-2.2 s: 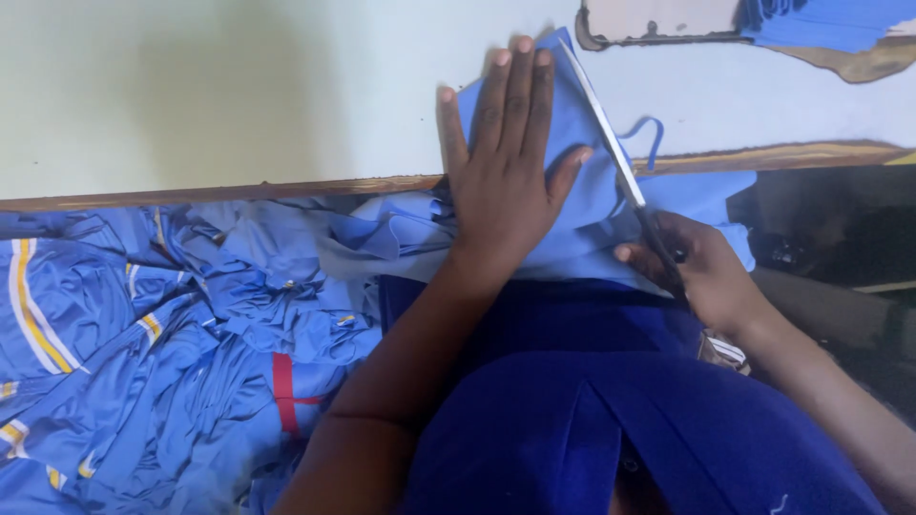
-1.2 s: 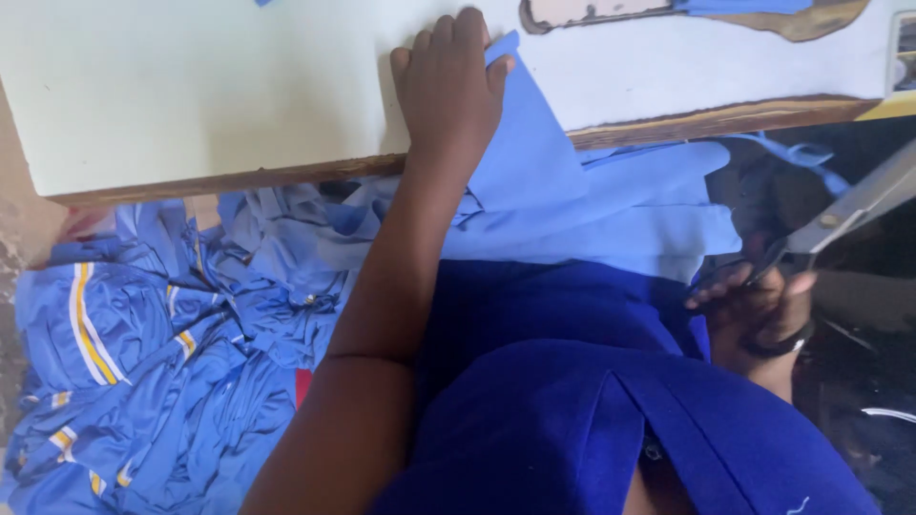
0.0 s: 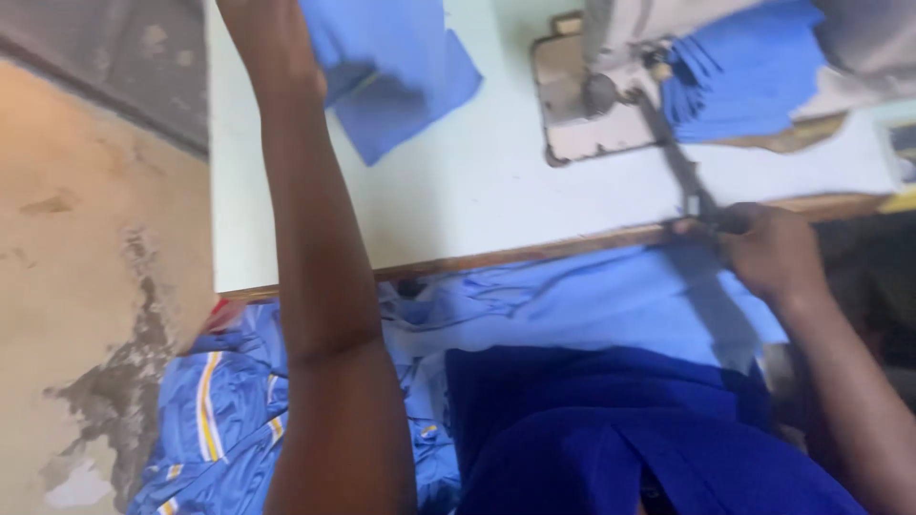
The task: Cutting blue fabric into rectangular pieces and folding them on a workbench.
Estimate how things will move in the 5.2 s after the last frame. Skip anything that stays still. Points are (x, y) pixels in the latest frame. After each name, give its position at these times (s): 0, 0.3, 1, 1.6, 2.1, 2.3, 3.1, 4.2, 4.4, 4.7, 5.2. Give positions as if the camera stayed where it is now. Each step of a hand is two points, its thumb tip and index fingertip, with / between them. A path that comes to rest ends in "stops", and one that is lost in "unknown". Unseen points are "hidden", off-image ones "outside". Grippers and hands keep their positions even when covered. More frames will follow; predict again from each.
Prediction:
black-handled scissors: (690, 183) (708, 153) (704, 145) stops
light blue fabric piece: (375, 36) (337, 53) hidden hidden hidden hidden hidden hidden hidden hidden hidden
light blue fabric piece: hidden hidden (650, 321) (610, 306) (647, 317) (676, 324) (635, 267) (611, 276) (607, 269) (616, 273) (657, 269)
left hand: outside (267, 67)/(249, 63) (601, 296)/(609, 275) (461, 324)/(473, 289) (619, 320)/(630, 298) (662, 332)/(668, 299) (413, 276)/(415, 283) (596, 301)/(607, 298) (599, 303)/(610, 304) (592, 284)/(609, 282) (499, 282)/(492, 283)
right hand: (686, 224)/(715, 240) (731, 200)/(731, 191) (706, 289)/(700, 253) (781, 255)/(768, 254) (711, 344)/(706, 319) (729, 319)/(730, 308) (857, 288)/(888, 220) (649, 289)/(640, 287) (619, 309)/(623, 286) (624, 296)/(630, 288) (808, 246)/(820, 238)

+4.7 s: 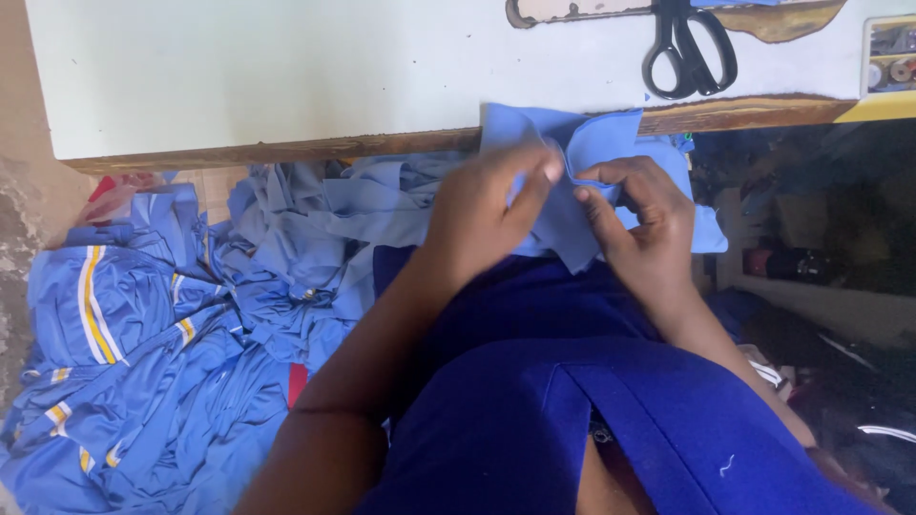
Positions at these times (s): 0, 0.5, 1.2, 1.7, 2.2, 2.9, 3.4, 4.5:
black-handled scissors: (683, 31) (683, 31) (683, 31) (683, 31) (683, 31) (683, 31) (677, 13) (591, 196)
light blue fabric piece: (570, 160) (617, 156) outside (393, 14) outside outside outside (457, 85)
left hand: (542, 170)/(561, 171) (434, 160)/(425, 163) (298, 123)/(330, 93) (342, 73)/(299, 20) (290, 51)/outside (291, 46)/outside outside (512, 74)/(497, 40)
right hand: (575, 188)/(583, 178) (783, 136)/(793, 130) (549, 46)/(505, 16) (439, 66)/outside (432, 42)/outside (436, 21)/outside (667, 75)/(687, 40) (585, 235)/(587, 244)

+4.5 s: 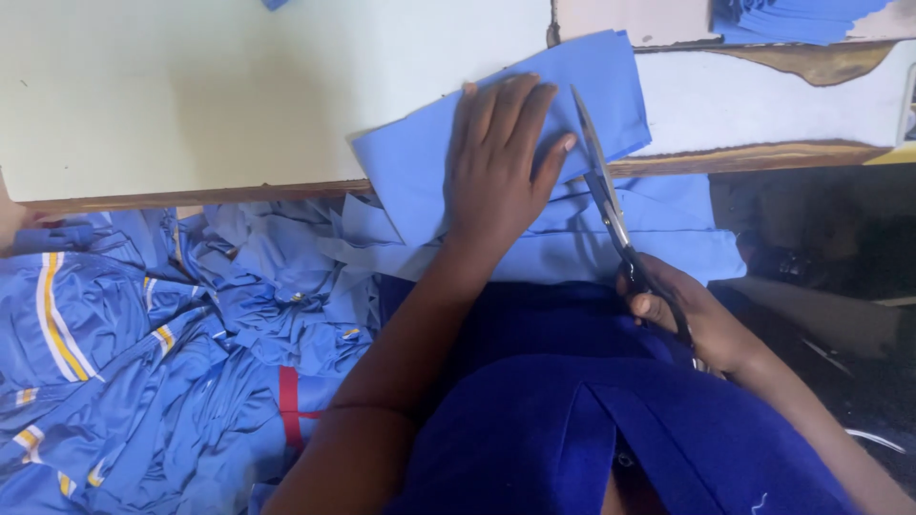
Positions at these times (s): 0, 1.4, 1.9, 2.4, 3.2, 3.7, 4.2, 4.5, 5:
black-handled scissors: (617, 229) (704, 280) (666, 232) (661, 233) (635, 223) (620, 201) (783, 247) (713, 275) (686, 267)
light blue fabric piece: (501, 136) (513, 102) (515, 109) (519, 113) (534, 139) (547, 153) (545, 157) (564, 180) (604, 231)
left hand: (569, 134)/(551, 91) (556, 90)/(480, 23) (562, 116)/(509, 17) (565, 121)/(510, 14) (579, 154)/(526, 78) (578, 172)/(535, 84) (539, 90)/(508, 40) (600, 106)/(583, 114) (663, 234)/(680, 226)
right hand: (633, 299)/(626, 297) (695, 343)/(728, 349) (656, 293)/(682, 273) (653, 287)/(689, 294) (623, 283)/(649, 276) (611, 252)/(639, 268) (789, 292)/(732, 320) (692, 354)/(701, 333) (662, 332)/(712, 333)

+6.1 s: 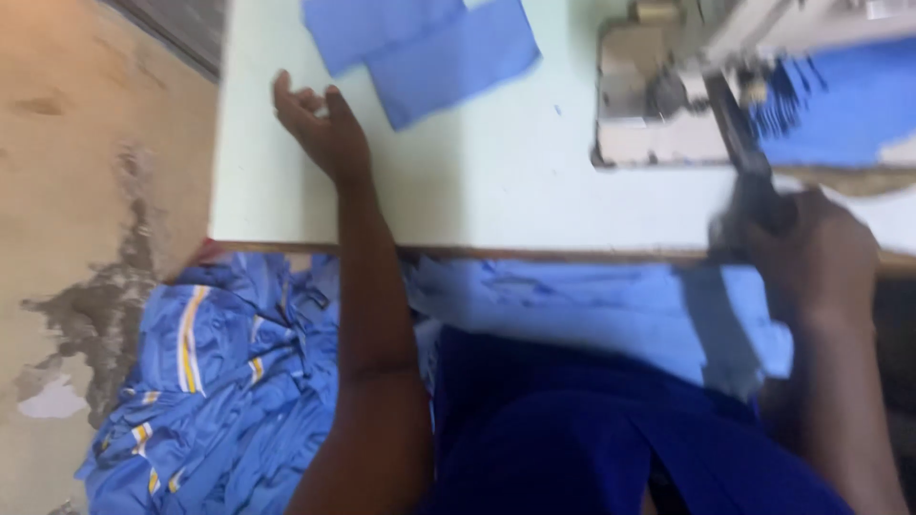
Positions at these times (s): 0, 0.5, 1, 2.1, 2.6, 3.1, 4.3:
light blue fabric piece: hidden (639, 347) (659, 361) (679, 400) (622, 305) (630, 258) (632, 328)
left hand: (327, 91)/(282, 73) (625, 305)/(636, 289) (658, 340)/(659, 340) (607, 414)/(595, 385) (366, 254)/(358, 254) (624, 292)/(614, 277) (488, 281)/(463, 265)
right hand: (735, 224)/(776, 229) (688, 346)/(690, 316) (694, 375)/(702, 361) unknown

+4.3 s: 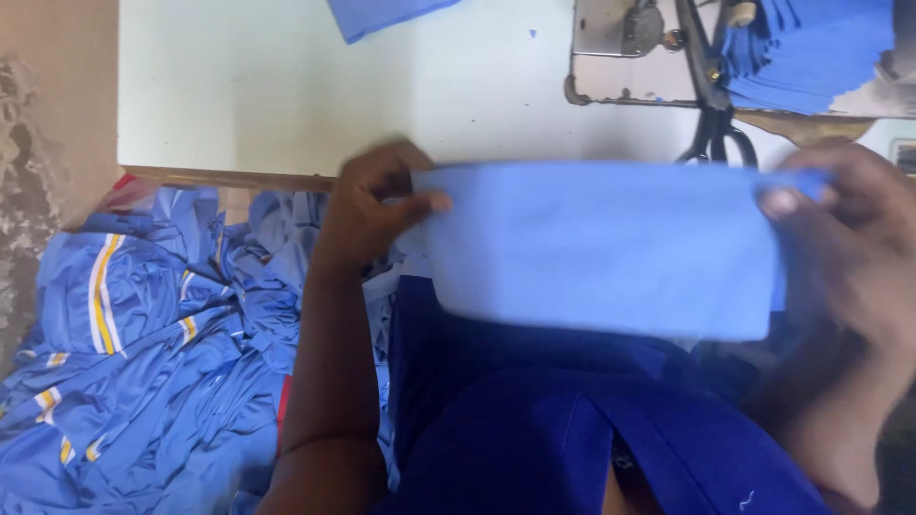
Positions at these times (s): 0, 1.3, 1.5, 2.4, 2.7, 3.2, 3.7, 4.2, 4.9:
light blue fabric piece: (601, 246) (461, 82) (499, 63) (460, 81) (481, 80) (468, 76) (463, 73) (461, 49) (473, 47)
left hand: (453, 193)/(424, 174) (435, 121)/(410, 65) (435, 121)/(411, 67) (434, 116)/(410, 65) (429, 111)/(409, 61) (431, 114)/(409, 64) (420, 133)/(391, 79) (417, 107)/(384, 57) (448, 72)/(439, 44)
right hand: (763, 193)/(783, 161) (471, 69)/(479, 5) (431, 120)/(436, 51) (498, 98)/(486, 58) (619, 92)/(621, 75) (476, 120)/(510, 50) (491, 147)/(528, 69) (482, 116)/(525, 37) (689, 188)/(708, 146)

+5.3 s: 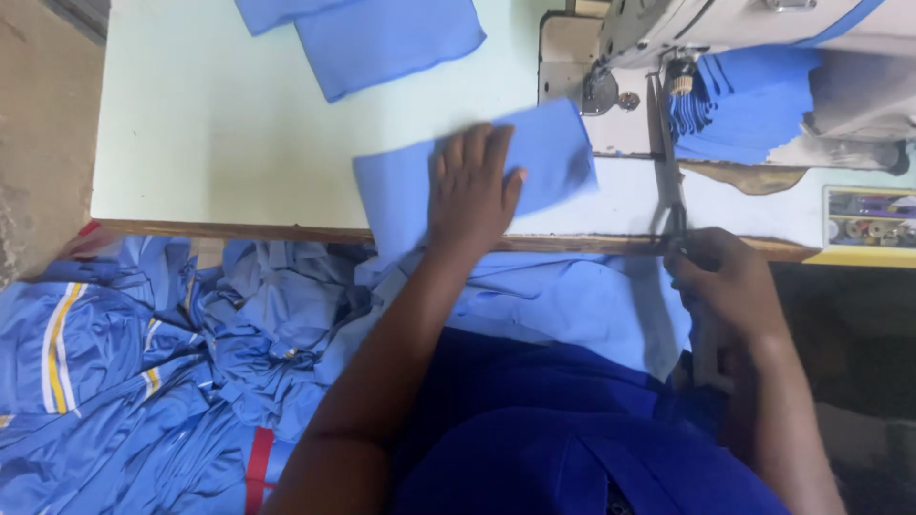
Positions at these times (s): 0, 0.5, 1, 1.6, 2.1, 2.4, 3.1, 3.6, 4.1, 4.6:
black-handled scissors: (673, 207) (612, 322) (591, 299) (657, 276) (663, 338) (638, 294) (621, 288) (603, 294) (584, 272) (595, 256)
light blue fabric piece: (479, 179) (497, 207) (489, 199) (467, 212) (497, 174) (494, 176) (488, 174) (513, 214) (515, 216) (523, 236)
left hand: (520, 173)/(508, 130) (541, 201)/(527, 164) (545, 197)/(527, 155) (550, 218)/(549, 173) (530, 174)/(477, 114) (536, 195)/(478, 119) (538, 193)/(478, 118) (517, 183)/(487, 131) (531, 201)/(505, 150) (537, 208)/(512, 153)
right hand: (668, 263)/(684, 254) (632, 386)/(613, 381) (584, 356)/(606, 376) (650, 315)/(642, 344) (661, 394)/(660, 385) (635, 351)/(649, 341) (625, 337)/(654, 346) (604, 345)/(632, 366) (575, 314)/(611, 331) (592, 303)/(622, 335)

